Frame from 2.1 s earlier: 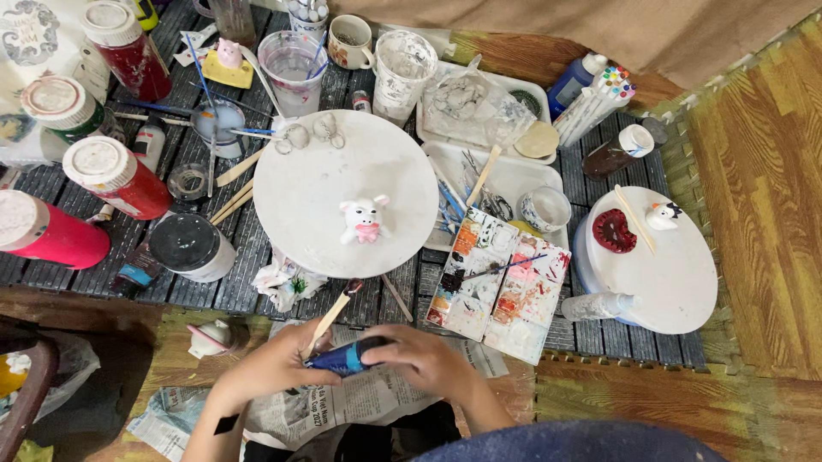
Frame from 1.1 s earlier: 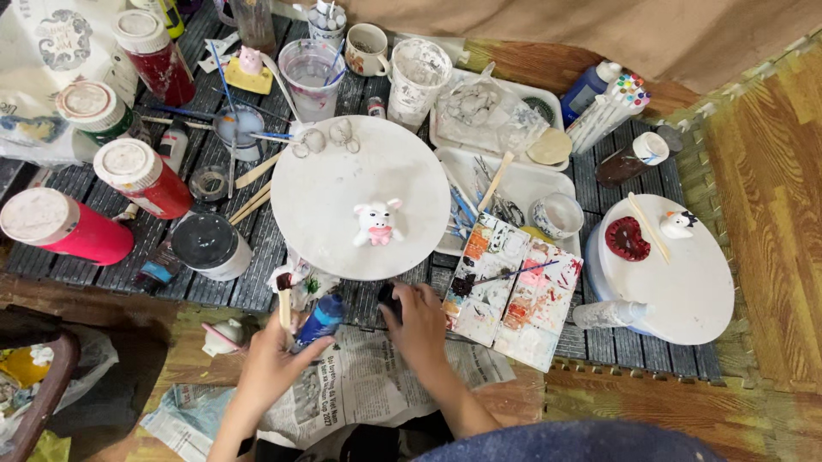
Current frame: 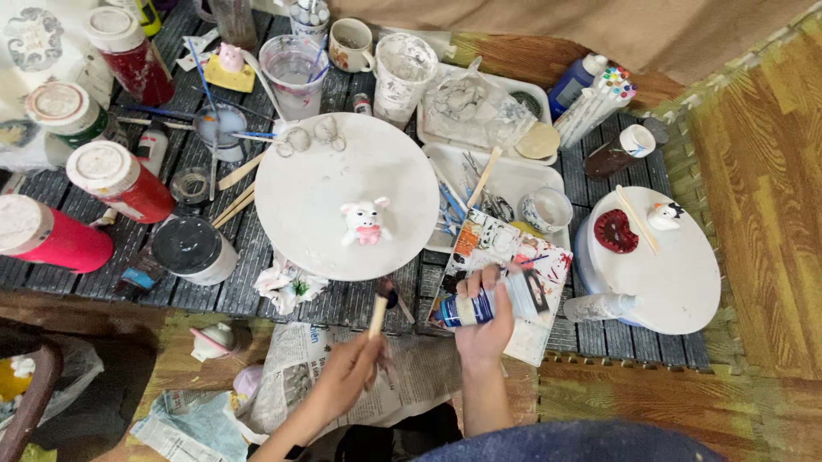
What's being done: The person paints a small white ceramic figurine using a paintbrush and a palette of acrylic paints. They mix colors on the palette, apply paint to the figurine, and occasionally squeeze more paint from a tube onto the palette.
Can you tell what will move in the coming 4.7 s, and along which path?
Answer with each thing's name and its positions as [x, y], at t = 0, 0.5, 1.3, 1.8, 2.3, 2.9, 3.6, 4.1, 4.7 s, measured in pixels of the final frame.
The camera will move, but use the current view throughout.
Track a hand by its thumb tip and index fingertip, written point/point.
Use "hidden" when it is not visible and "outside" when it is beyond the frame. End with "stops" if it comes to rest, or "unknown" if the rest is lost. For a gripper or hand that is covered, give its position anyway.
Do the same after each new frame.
blue acrylic paint tube: [495, 303] [507, 289] [493, 323] [519, 371] [534, 309] [511, 300] [508, 300] [509, 300] [512, 271]
wooden stick with dark red painted piece on its tip: [378, 318] [431, 318] [435, 293] [466, 306] [446, 326] [446, 325] [445, 325] [444, 326] [459, 268]
left hand: [378, 342]/[386, 358] [428, 337]/[432, 356] [485, 333]/[461, 311] [496, 353]/[478, 339] [435, 342]/[438, 369] [441, 345]/[443, 369] [440, 344]/[442, 368] [438, 340]/[445, 368] [468, 300]/[462, 269]
right hand: [503, 288]/[504, 280] [552, 275]/[517, 285] [543, 328]/[521, 313] [511, 361]/[520, 371] [591, 307]/[551, 312] [555, 288]/[523, 301] [544, 287]/[513, 302] [546, 287]/[514, 305] [497, 278]/[516, 258]

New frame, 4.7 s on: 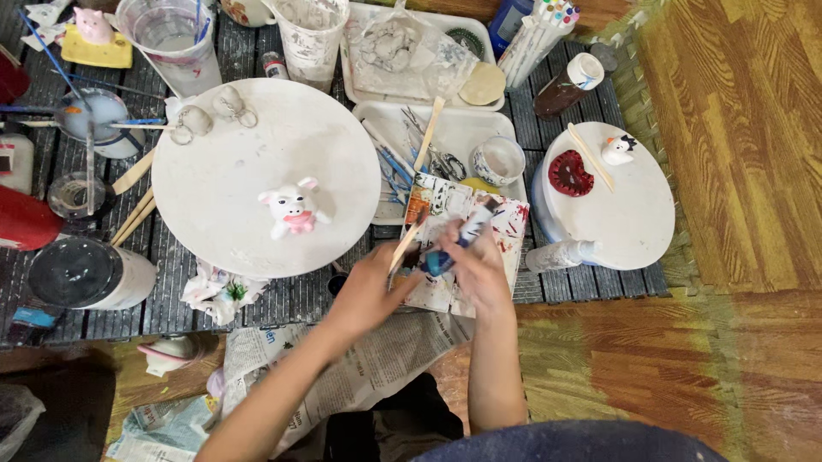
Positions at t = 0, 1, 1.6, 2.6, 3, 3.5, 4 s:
blue acrylic paint tube: [464, 236] [436, 211] [439, 209] [457, 219] [471, 257] [351, 315] [254, 334]
wooden stick with dark red painted piece on its tip: [406, 244] [405, 197] [407, 201] [389, 222] [330, 309] [309, 345] [226, 338]
left hand: [420, 277]/[409, 244] [423, 238]/[414, 211] [422, 237]/[416, 214] [405, 245]/[400, 231] [361, 322]/[348, 291] [373, 333]/[345, 306] [278, 330]/[244, 327]
right hand: [449, 247]/[466, 221] [441, 192]/[429, 193] [440, 192]/[426, 195] [477, 192]/[460, 200] [493, 236]/[484, 232] [377, 281]/[343, 294] [321, 303]/[330, 274]

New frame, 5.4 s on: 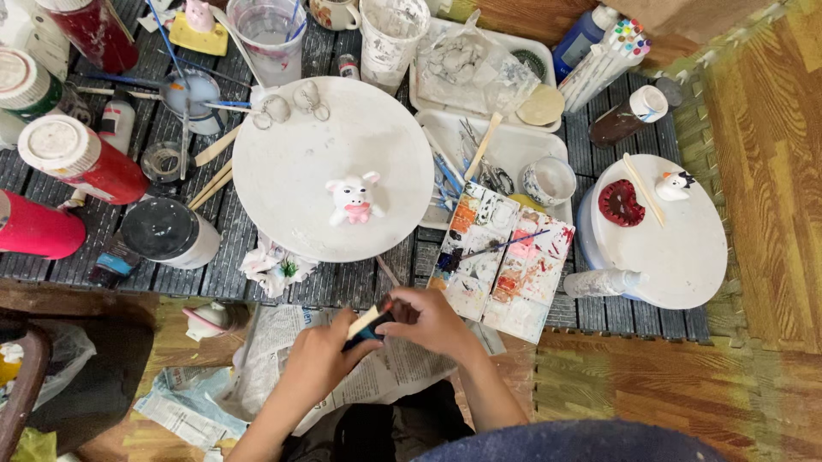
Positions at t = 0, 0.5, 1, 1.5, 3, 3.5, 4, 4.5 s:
blue acrylic paint tube: [356, 336] [360, 329] [362, 328] [352, 330] [222, 241] [229, 263] stops
wooden stick with dark red painted piece on its tip: [365, 321] [363, 309] [370, 315] [357, 335] [209, 215] [270, 284] [316, 291] [342, 295]
thin blue-handled paintbrush: [506, 244] [506, 244] [506, 244] [506, 244] [506, 244] [507, 250] [506, 256] [515, 284]
left hand: [377, 349]/[352, 320] [381, 339]/[355, 314] [378, 338]/[356, 313] [366, 346]/[344, 333] [228, 234]/[201, 247] [292, 286]/[277, 292] [332, 299]/[314, 300] [357, 303]/[340, 305]
right hand: [379, 335]/[379, 313] [387, 326]/[386, 305] [385, 322]/[383, 299] [373, 331]/[369, 311] [481, 261]/[479, 256] [512, 254]/[511, 245] [511, 269]/[516, 256] [523, 301]/[530, 288]

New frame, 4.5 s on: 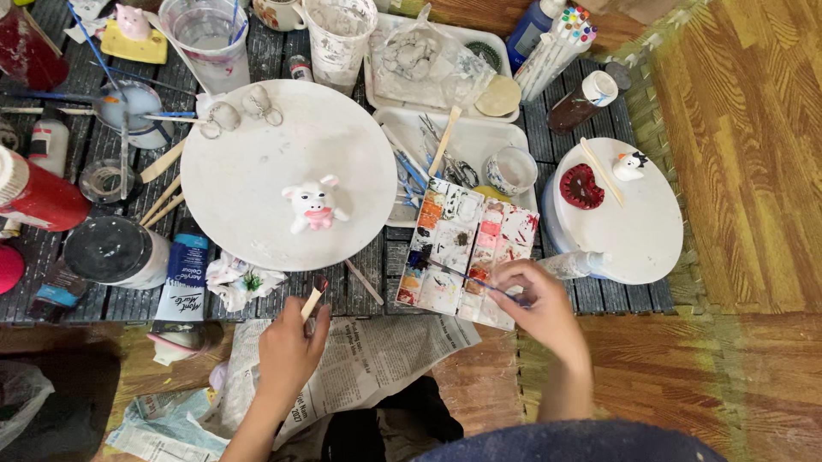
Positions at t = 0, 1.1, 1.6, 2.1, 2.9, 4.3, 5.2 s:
wooden stick with dark red painted piece on its tip: [311, 303] [349, 296] [348, 295] [348, 294] [351, 291] [371, 282] [371, 282]
left hand: [326, 310]/[310, 313] [337, 313]/[332, 309] [336, 312]/[330, 310] [336, 312]/[331, 310] [339, 312]/[340, 300] [360, 294]/[360, 280] [357, 296]/[358, 283]
right hand: [492, 294]/[498, 281] [468, 274]/[457, 276] [475, 272]/[463, 274] [485, 274]/[473, 274] [475, 278]/[464, 277] stops

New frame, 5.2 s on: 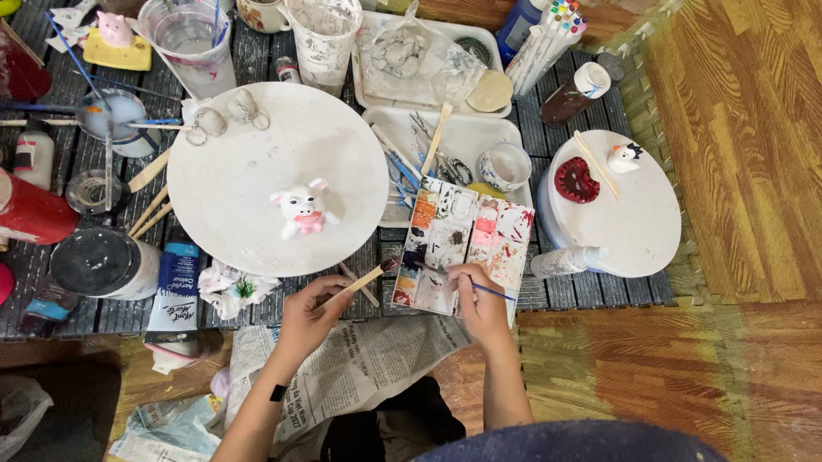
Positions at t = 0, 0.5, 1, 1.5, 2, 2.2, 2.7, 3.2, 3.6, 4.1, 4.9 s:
thin blue-handled paintbrush: [469, 282] [470, 281] [470, 282] [472, 283] [475, 282] [475, 281] [475, 280] [470, 283] [476, 284] [485, 276] [478, 281]
right hand: [462, 276]/[452, 275] [464, 275]/[453, 275] [465, 275]/[456, 274] [468, 276]/[461, 271] [468, 278]/[466, 271] [471, 276]/[466, 272] [468, 273]/[464, 271] [459, 277]/[453, 270] [465, 275]/[459, 273] [485, 275]/[482, 271] [468, 281]/[465, 271]

